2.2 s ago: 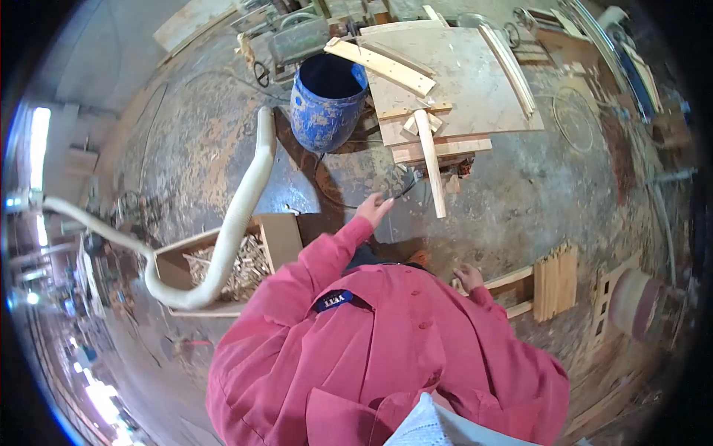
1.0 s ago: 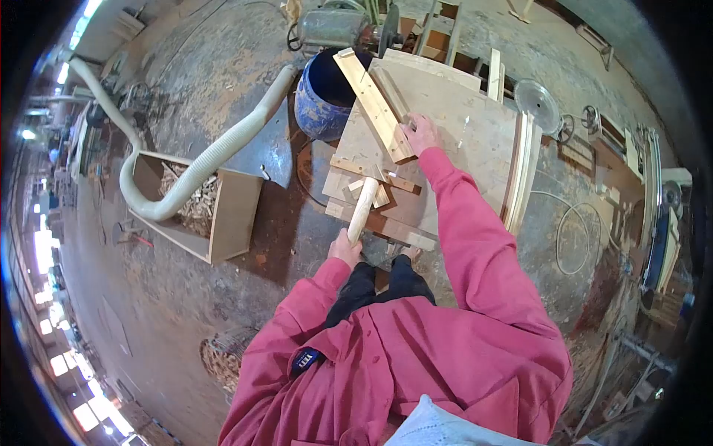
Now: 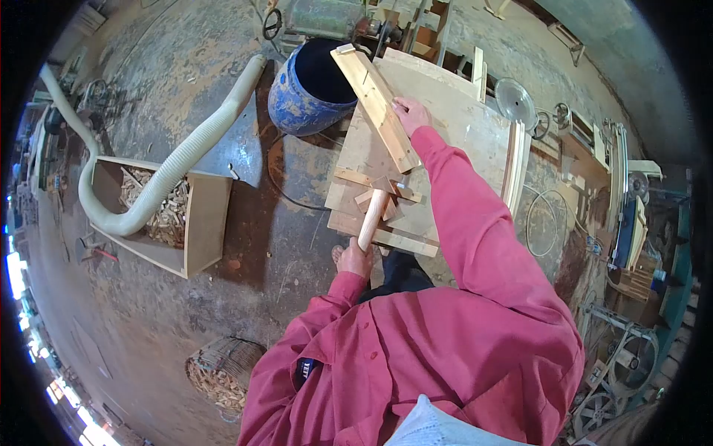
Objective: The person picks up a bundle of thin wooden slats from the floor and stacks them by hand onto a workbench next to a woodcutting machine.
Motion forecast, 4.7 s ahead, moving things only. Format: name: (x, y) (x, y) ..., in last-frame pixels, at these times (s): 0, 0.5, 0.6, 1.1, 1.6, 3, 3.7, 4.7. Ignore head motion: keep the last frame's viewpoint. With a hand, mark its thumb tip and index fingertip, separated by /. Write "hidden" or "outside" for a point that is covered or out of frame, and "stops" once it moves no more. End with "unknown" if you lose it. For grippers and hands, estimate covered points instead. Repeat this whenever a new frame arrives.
plywood sliding saw table with wooden handle and angled fence: (423, 147) (425, 148) (425, 151) (428, 157) (441, 151) (440, 155) (439, 150) (436, 151)
thin wooden slat: (384, 91) (388, 93) (390, 96) (408, 114) (405, 99) (420, 103) (396, 81) (404, 86)
left hand: (370, 247)/(357, 246) (367, 233)/(354, 234) (368, 233)/(355, 234) (374, 240)/(361, 239) (383, 247)/(369, 247) (383, 243)/(369, 243) (384, 246)/(370, 247) (384, 236)/(371, 238)
right hand: (394, 105)/(396, 100) (391, 99)/(393, 94) (393, 102)/(394, 97) (413, 107)/(414, 105) (409, 113)/(411, 110) (415, 110)/(420, 107) (397, 91)/(397, 88) (400, 88)/(402, 88)

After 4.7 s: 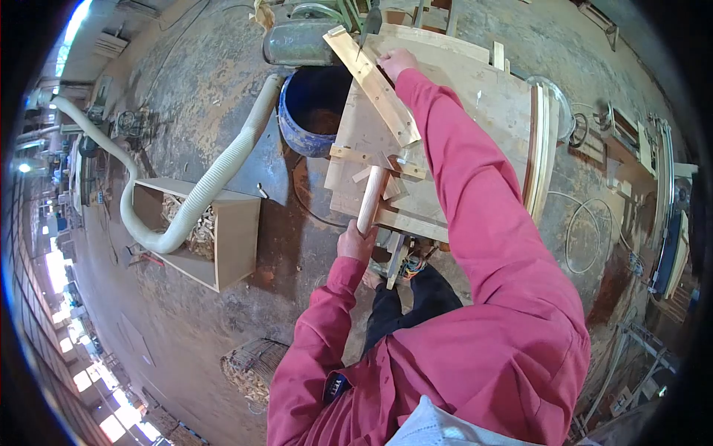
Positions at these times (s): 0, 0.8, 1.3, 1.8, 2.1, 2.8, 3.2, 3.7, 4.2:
plywood sliding saw table with wooden handle and angled fence: (432, 125) (434, 146) (451, 166) (440, 162) (456, 173) (474, 177) stops
left hand: (376, 226)/(361, 229) (369, 253)/(357, 249) (375, 272)/(366, 262) (369, 279)/(355, 270) (373, 295)/(355, 279) (366, 322)/(361, 314) (386, 329)/(379, 319) (463, 368)/(457, 358) (488, 377)/(488, 365)
right hand: (376, 59)/(381, 60) (411, 72)/(415, 69) (314, 277)/(315, 259) (412, 349)/(420, 339) (430, 372)/(437, 367) (363, 405)/(362, 404) (344, 397)/(345, 394) (405, 414)/(400, 410) (425, 398)/(421, 395)

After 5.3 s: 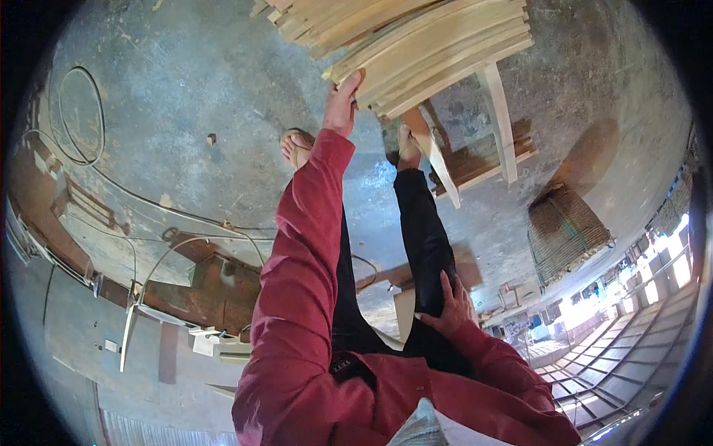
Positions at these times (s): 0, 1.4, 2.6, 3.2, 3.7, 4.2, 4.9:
bundle of curved wooden slats: (435, 58) (453, 56) (481, 185) outside outside (274, 432) (253, 409)
left hand: (356, 73)/(351, 72) (433, 56)/(403, 38) (469, 232)/(453, 189) outside outside outside/(282, 440) (270, 424)/(270, 414)
right hand: (421, 318)/(446, 271) (483, 81)/(452, 62) (531, 209)/(495, 176) outside outside outside/(259, 433) (249, 430)/(230, 417)

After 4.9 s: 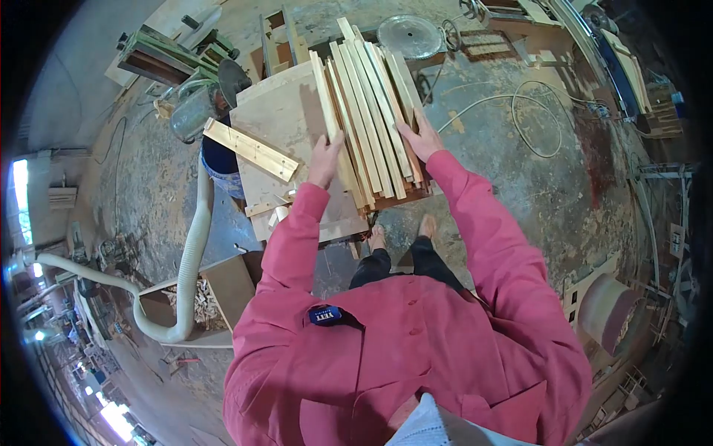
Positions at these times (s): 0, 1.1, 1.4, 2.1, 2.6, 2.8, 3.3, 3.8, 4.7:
plywood sliding saw table with wooden handle and angled fence: (301, 139) (301, 139) (301, 139) (306, 151) (306, 150) (304, 154) (300, 158) (305, 154) (290, 120)
thin pale wooden slat: hidden hidden (422, 97) (403, 113) (327, 151) (276, 156) (258, 145) (254, 144) (256, 109)
left hand: (342, 133)/(336, 133) (349, 221)/(334, 213) (346, 266)/(332, 259) (307, 263)/(297, 270) (306, 267)/(296, 272) (306, 269)/(297, 274) (302, 254)/(292, 261) (301, 249)/(292, 255) (285, 201)/(279, 210)
right hand: (400, 122)/(419, 108) (435, 137)/(437, 125) (428, 134)/(433, 120) (412, 124)/(413, 121) (346, 181)/(349, 170) (291, 174)/(296, 164) (275, 161)/(279, 151) (269, 157)/(274, 149) (261, 114)/(266, 109)

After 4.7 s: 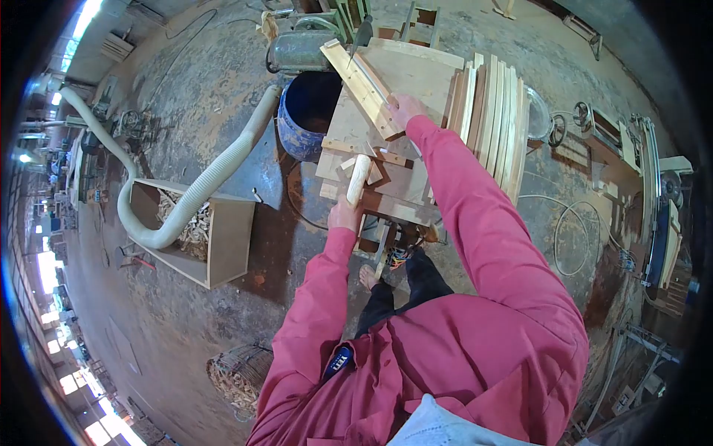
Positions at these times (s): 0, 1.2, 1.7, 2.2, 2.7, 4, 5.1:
plywood sliding saw table with wooden handle and angled fence: (396, 120) (386, 145) (398, 120) (388, 151) (382, 160) (387, 148) (393, 124)
thin pale wooden slat: (382, 94) (360, 97) (375, 84) (367, 110) (354, 103) (364, 104) (366, 75)
left hand: (360, 200)/(347, 204) (352, 233)/(338, 233) (361, 205)/(347, 208) (351, 239)/(338, 238) (349, 251)/(336, 249) (352, 240)/(339, 237) (359, 210)/(347, 208)
right hand: (387, 103)/(392, 101) (372, 115)/(372, 111) (383, 90)/(385, 89) (378, 132)/(383, 127) (365, 121)/(369, 118) (377, 127)/(382, 121) (373, 81)/(374, 80)

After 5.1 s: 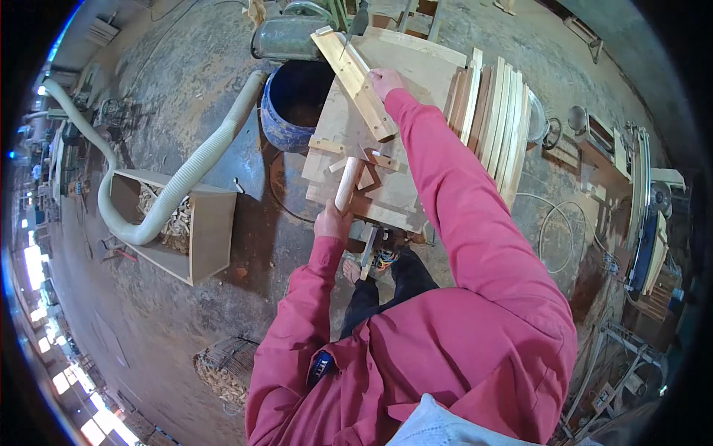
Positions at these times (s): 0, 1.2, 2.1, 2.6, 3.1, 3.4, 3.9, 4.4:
plywood sliding saw table with wooden handle and angled fence: (388, 120) (378, 148) (385, 131) (377, 154) (385, 140) (388, 120) (384, 137) (363, 154)
thin pale wooden slat: (361, 65) (347, 82) (368, 69) (340, 81) (342, 63) (352, 53) hidden hidden
left hand: (349, 211)/(336, 209) (341, 245)/(327, 241) (345, 225)/(332, 224) (338, 249)/(325, 246) (343, 233)/(330, 230) (349, 215)/(335, 212) (346, 229)/(331, 225) (334, 247)/(324, 239)
right hand: (369, 73)/(369, 71) (357, 96)/(361, 93) (374, 79)/(380, 76) (347, 95)/(350, 92) (348, 72)/(350, 72) (357, 60)/(359, 60) (370, 80)/(376, 77) (167, 245)/(149, 205)

